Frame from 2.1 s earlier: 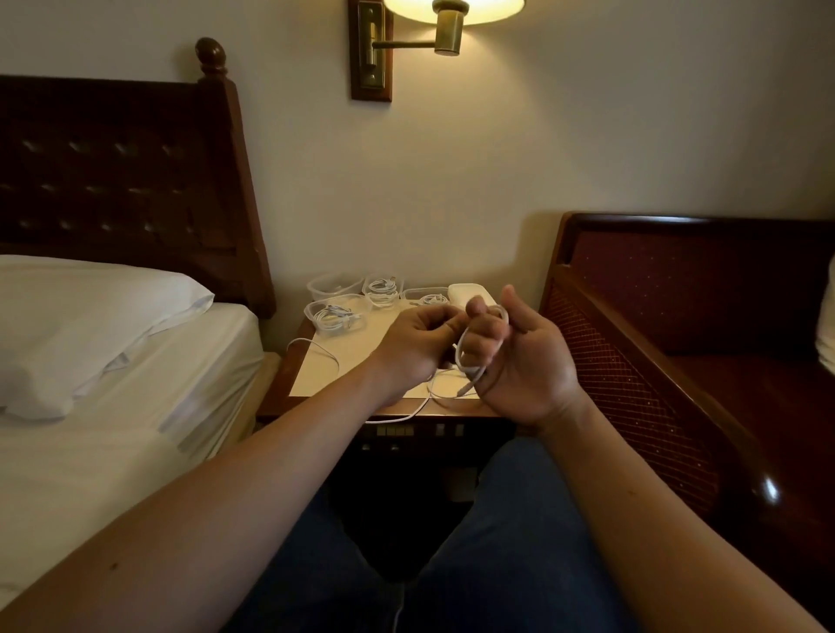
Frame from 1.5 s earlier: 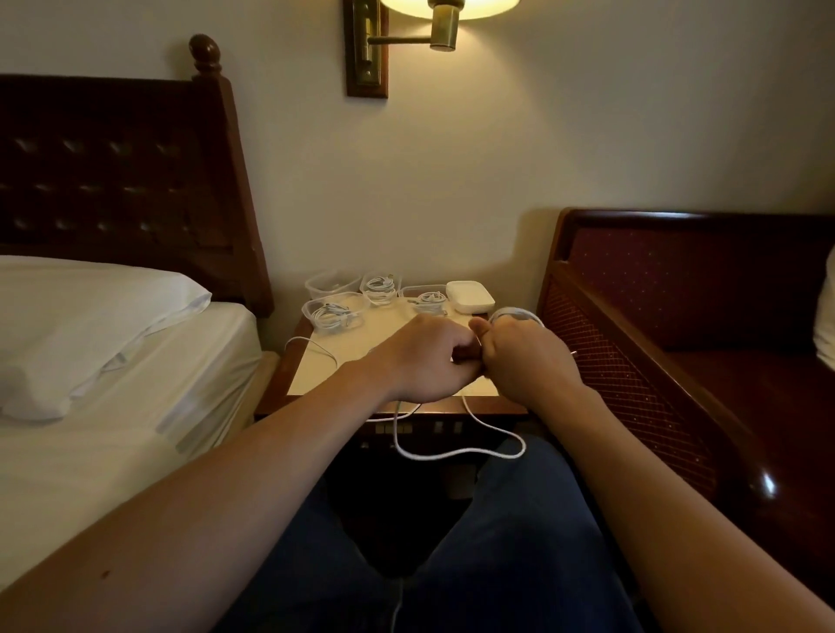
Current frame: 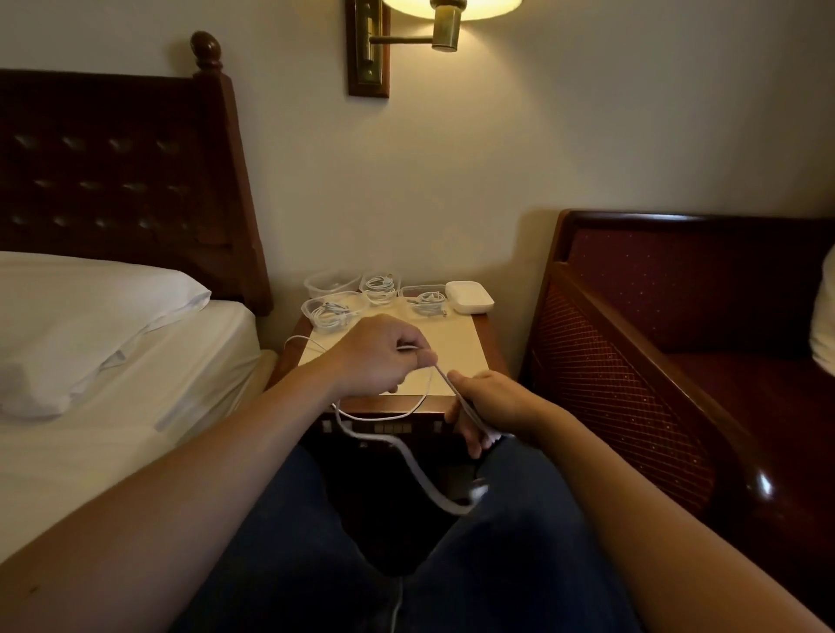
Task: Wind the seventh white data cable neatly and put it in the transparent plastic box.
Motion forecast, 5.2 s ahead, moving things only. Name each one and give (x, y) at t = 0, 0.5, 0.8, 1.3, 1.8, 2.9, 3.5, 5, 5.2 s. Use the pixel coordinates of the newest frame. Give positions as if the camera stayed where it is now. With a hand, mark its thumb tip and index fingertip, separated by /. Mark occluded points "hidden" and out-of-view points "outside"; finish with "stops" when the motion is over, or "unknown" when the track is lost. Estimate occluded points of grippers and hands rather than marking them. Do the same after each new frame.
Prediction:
white data cable: (467, 410) (457, 346) (490, 334) (453, 395) (459, 348) (446, 411) (446, 403) (419, 390) (436, 396)
left hand: (436, 354)/(437, 361) (439, 361)/(446, 380) (455, 396)/(466, 399) (431, 356)/(432, 359) (433, 373)/(439, 392) (428, 368)/(422, 377) (435, 349)/(442, 391) (402, 350)/(410, 366) (426, 359)/(429, 375)
right hand: (447, 373)/(451, 423) (479, 299)/(431, 310) (480, 311)/(456, 318) (443, 360)/(433, 411) (485, 299)/(439, 315) (433, 385)/(419, 423) (449, 366)/(437, 393) (423, 401)/(444, 382) (441, 404)/(445, 402)

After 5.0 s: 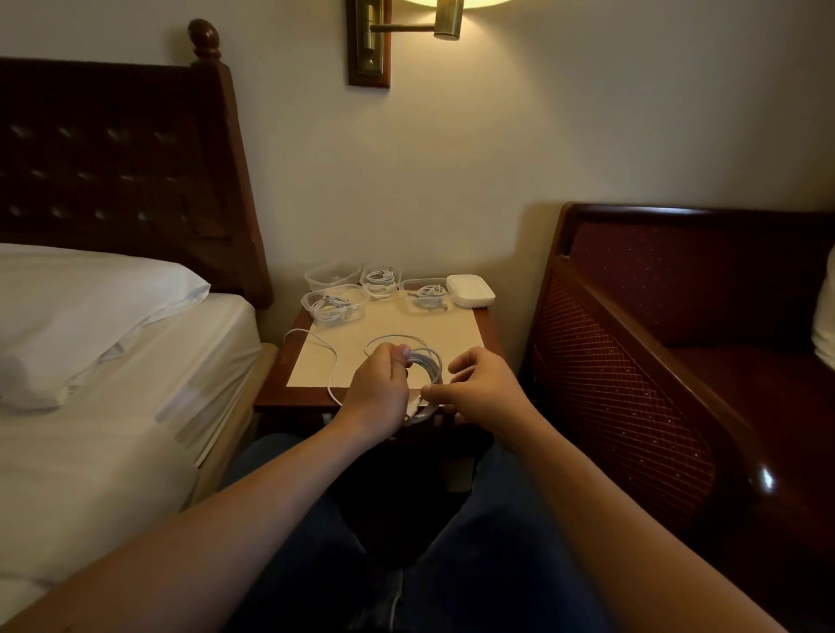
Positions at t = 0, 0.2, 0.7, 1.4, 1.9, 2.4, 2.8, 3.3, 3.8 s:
white data cable: (419, 382) (436, 388) (415, 375) (411, 375) (413, 376) (419, 383) (416, 383) stops
left hand: (403, 342)/(411, 359) (427, 351)/(429, 367) (406, 334)/(406, 346) (398, 336)/(396, 347) (391, 340)/(397, 345) (397, 333)/(414, 356) (386, 360)/(407, 363) (397, 374)/(416, 365) (405, 387)/(409, 383)
right hand: (423, 393)/(445, 374) (441, 396)/(445, 394) (436, 363)/(421, 379) (430, 392)/(410, 389) (433, 387)/(412, 384) (440, 369)/(427, 379) (435, 374)/(418, 381) stops

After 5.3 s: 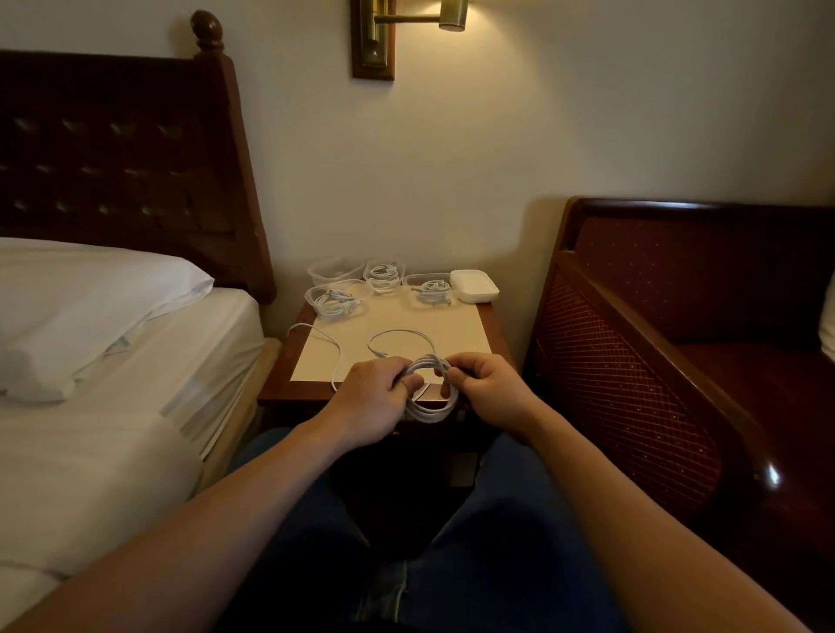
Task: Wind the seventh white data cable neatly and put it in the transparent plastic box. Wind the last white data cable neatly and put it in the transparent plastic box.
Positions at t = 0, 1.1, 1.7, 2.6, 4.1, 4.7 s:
white data cable: (429, 389) (403, 378) (386, 327) (358, 279) (331, 269) (338, 277)
left hand: (419, 374)/(419, 385) (381, 366)/(393, 369) (366, 317)/(377, 322) (341, 319)/(305, 304) stops
right hand: (448, 369)/(432, 376) (415, 367)/(416, 373) (403, 320)/(397, 325) (371, 275)/(367, 281) (342, 263)/(345, 262) (345, 255)/(352, 256)

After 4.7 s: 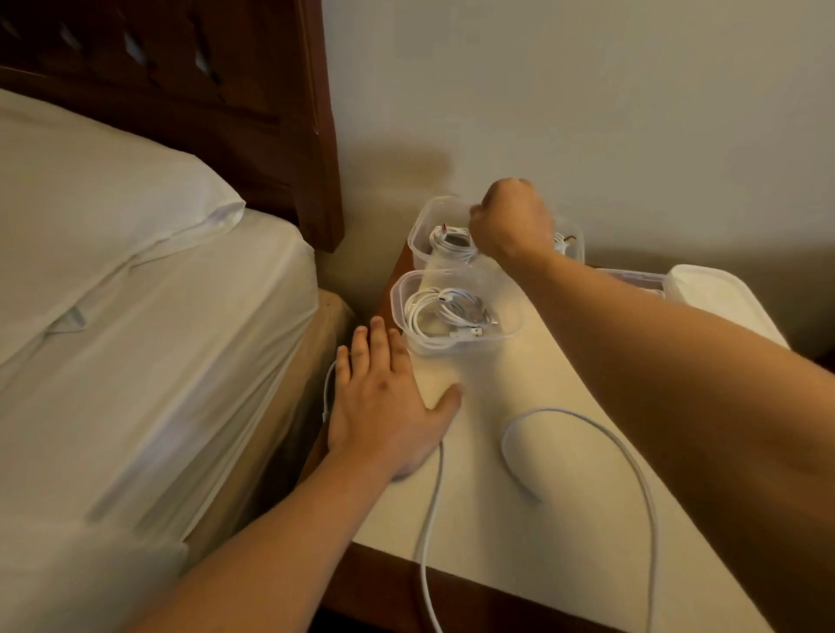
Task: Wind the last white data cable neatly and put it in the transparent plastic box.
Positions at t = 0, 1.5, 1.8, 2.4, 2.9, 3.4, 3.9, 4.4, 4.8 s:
white data cable: (515, 502) outside outside outside outside outside outside outside outside
left hand: (460, 378)/(390, 316) outside outside outside unknown
right hand: (479, 205)/(490, 208) outside unknown

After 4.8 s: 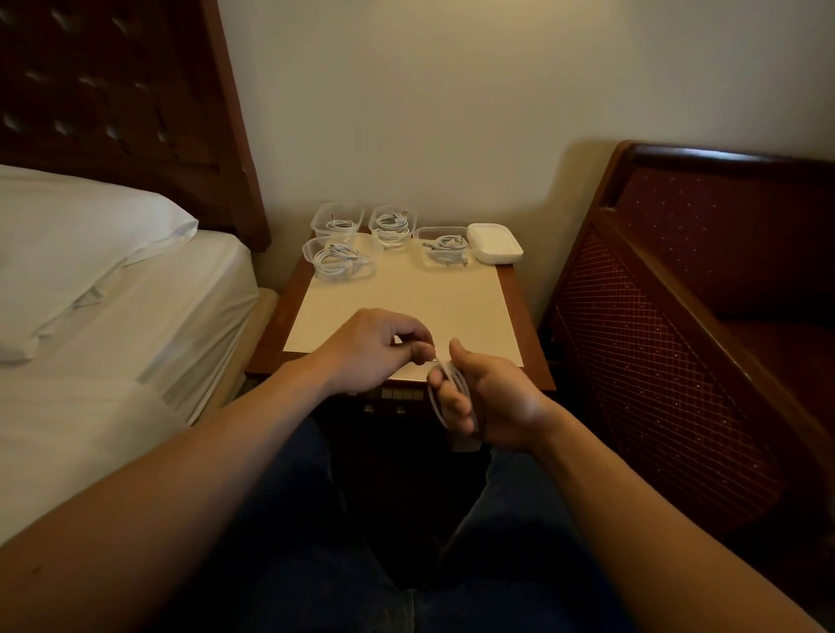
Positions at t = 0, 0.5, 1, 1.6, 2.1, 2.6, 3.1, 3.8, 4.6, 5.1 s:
white data cable: (451, 393) (465, 338) (443, 393) (437, 385) (430, 387) (433, 374) (414, 374) (431, 372) (432, 360) (423, 362)
left hand: (426, 347)/(434, 348) (437, 374)/(448, 388) (422, 387)/(419, 396) (416, 335)/(431, 366) (421, 334)/(435, 363) (414, 340)/(419, 363) (407, 341)/(397, 361) (427, 333)/(418, 360) (417, 326)/(417, 349) (416, 326)/(420, 342)
right hand: (450, 342)/(431, 384) (487, 293)/(453, 294) (435, 377)/(440, 414) (442, 335)/(434, 367) (435, 334)/(433, 363) (427, 332)/(414, 360) (435, 371)/(422, 370) (432, 369)/(432, 367) (454, 328)/(431, 358) (437, 342)/(428, 356)

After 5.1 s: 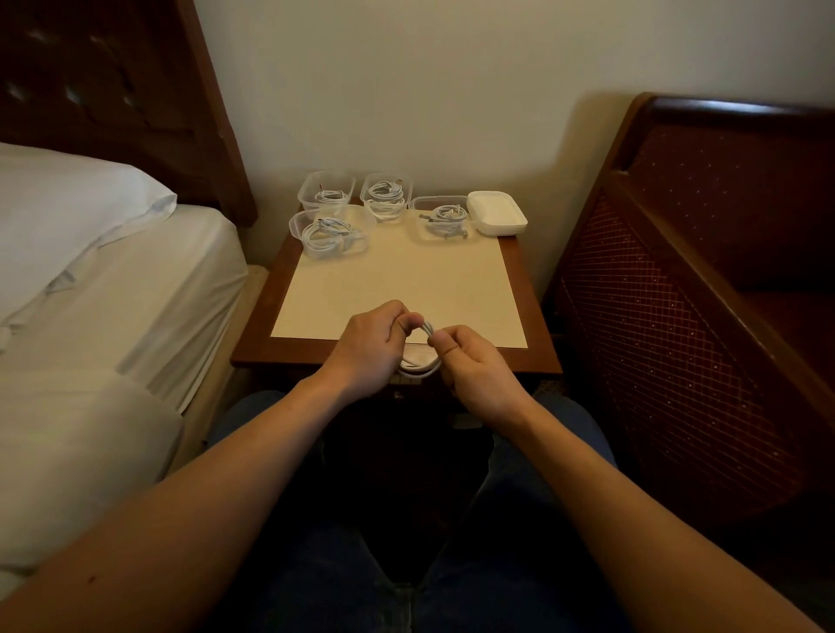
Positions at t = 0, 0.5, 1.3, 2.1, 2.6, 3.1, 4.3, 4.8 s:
white data cable: (419, 350) (420, 358) (420, 357) (418, 350) (410, 353) (413, 363) (403, 320) (390, 317)
left hand: (411, 311)/(415, 327) (403, 311)/(415, 341) (403, 356)/(419, 337) (407, 350)/(411, 326) (378, 336)/(404, 339) (405, 352)/(419, 352) (379, 300)/(400, 315) (365, 297)/(385, 308)
right hand: (434, 329)/(424, 343) (435, 342)/(430, 362) (436, 341)/(427, 359) (438, 338)/(437, 351) (430, 335)/(416, 350) (412, 355)/(435, 364) (423, 310)/(409, 314) (409, 306)/(395, 310)

